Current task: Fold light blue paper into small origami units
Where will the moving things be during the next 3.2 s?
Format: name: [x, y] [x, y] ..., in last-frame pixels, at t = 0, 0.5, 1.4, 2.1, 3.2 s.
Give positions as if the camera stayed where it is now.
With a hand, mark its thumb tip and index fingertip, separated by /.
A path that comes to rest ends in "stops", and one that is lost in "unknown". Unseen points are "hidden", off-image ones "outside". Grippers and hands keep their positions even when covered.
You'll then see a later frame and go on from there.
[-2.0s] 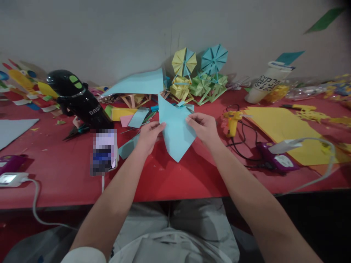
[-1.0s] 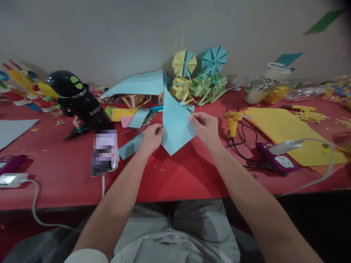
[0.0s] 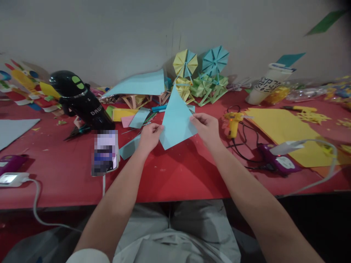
light blue paper sheet: [177, 122] [175, 134] [167, 147] [164, 150] [172, 123]
left hand: [163, 126]/[163, 131] [159, 131]/[160, 133] [161, 133]/[163, 138] [165, 132]/[169, 134] [160, 127]/[159, 123]
right hand: [191, 117]/[190, 119] [184, 126]/[187, 122] [180, 130]/[180, 123] [173, 134]/[174, 138] [180, 124]/[181, 123]

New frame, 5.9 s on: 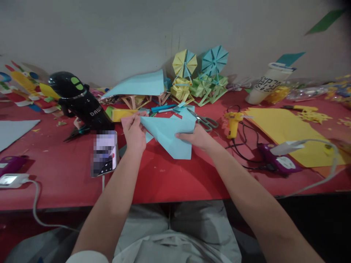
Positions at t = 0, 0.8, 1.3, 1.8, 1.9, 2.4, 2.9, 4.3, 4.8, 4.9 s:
light blue paper sheet: [172, 135] [176, 124] [178, 124] [178, 120] [178, 119] [175, 128] [177, 142] [177, 147] [185, 138] [185, 137]
left hand: [140, 114]/[140, 114] [147, 113]/[156, 119] [154, 126]/[154, 121] [154, 125]/[153, 120] [154, 124]/[152, 119] [159, 128]/[159, 128] [164, 136]/[163, 137] [165, 137]/[165, 138] [157, 136]/[156, 137] [155, 135]/[154, 137]

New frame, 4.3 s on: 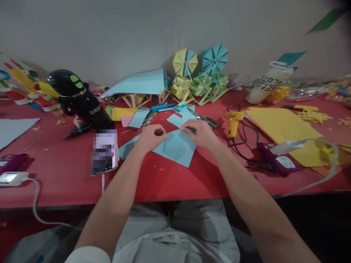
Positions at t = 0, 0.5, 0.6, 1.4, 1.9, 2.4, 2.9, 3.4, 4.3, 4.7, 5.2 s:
light blue paper sheet: [177, 146] [185, 138] [185, 136] [181, 142] [182, 152] [178, 149] [172, 126] [178, 116] [173, 129] [177, 130] [182, 149]
left hand: [165, 136]/[165, 137] [157, 135]/[156, 136] [155, 134]/[154, 136] [159, 126]/[156, 120] [169, 136]/[172, 139] [165, 134]/[168, 137] [151, 122]/[154, 124] [164, 126]/[164, 126] [158, 120]/[156, 120] [154, 125]/[157, 125] [179, 145]/[178, 140]
right hand: [181, 128]/[180, 132] [194, 119]/[193, 123] [196, 118]/[194, 121] [189, 125]/[189, 129] [180, 135]/[178, 136] [182, 136]/[180, 139] [194, 115]/[192, 119] [179, 123]/[180, 121] [180, 130]/[178, 127] [186, 126]/[183, 122] [183, 133]/[179, 137]

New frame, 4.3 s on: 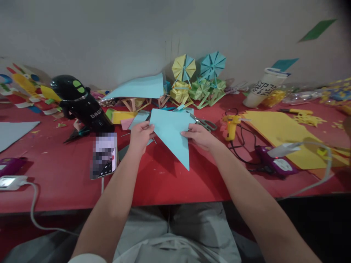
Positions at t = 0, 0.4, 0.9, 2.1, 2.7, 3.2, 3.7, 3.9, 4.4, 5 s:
light blue paper sheet: [173, 132] [177, 134] [182, 152] [176, 140] [176, 139] [175, 140] [174, 141] [174, 140] stops
left hand: [158, 124]/[156, 123] [155, 128]/[157, 128] [179, 148]/[178, 143] [174, 136]/[169, 134] [174, 134]/[169, 134] [174, 133]/[169, 133] [174, 133]/[169, 133] [170, 129]/[167, 130] [167, 127]/[167, 128] [166, 128]/[167, 128]
right hand: [180, 133]/[178, 131] [185, 129]/[183, 125] [183, 137]/[179, 140] [176, 134]/[175, 127] [176, 132]/[176, 128] [177, 133]/[179, 135] unknown

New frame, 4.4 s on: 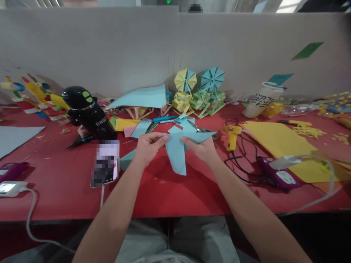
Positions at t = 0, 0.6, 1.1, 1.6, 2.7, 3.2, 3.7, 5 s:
light blue paper sheet: [177, 147] [177, 147] [177, 147] [177, 146] [178, 146] [178, 143] [183, 138] [181, 159]
left hand: [169, 137]/[169, 137] [169, 137]/[170, 138] [169, 137]/[168, 137] [171, 135]/[169, 137] [174, 137]/[170, 141] [177, 141]/[171, 146] [179, 142]/[174, 147] [166, 148]/[170, 151]
right hand: [182, 138]/[187, 142] [182, 138]/[186, 141] [182, 139]/[184, 140] [179, 139]/[183, 138] [180, 138]/[184, 137] [183, 135]/[187, 134] [189, 130]/[191, 131] [180, 148]/[180, 148]

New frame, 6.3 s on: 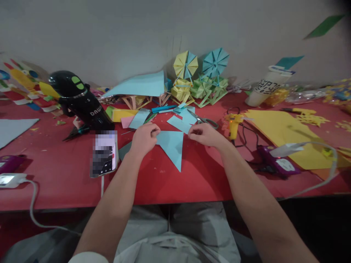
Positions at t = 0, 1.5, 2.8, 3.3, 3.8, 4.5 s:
light blue paper sheet: [172, 145] [182, 140] [181, 152] [189, 159] [177, 154] [175, 145]
left hand: [157, 133]/[161, 136] [156, 132]/[156, 133] [169, 135]/[169, 134] [175, 135]/[173, 141] [165, 128]/[165, 134] [156, 123]/[158, 127]
right hand: [188, 136]/[189, 139] [186, 130]/[183, 133] [179, 138]/[178, 138] [178, 140]/[179, 142] [181, 140]/[184, 143] [180, 132]/[178, 130]

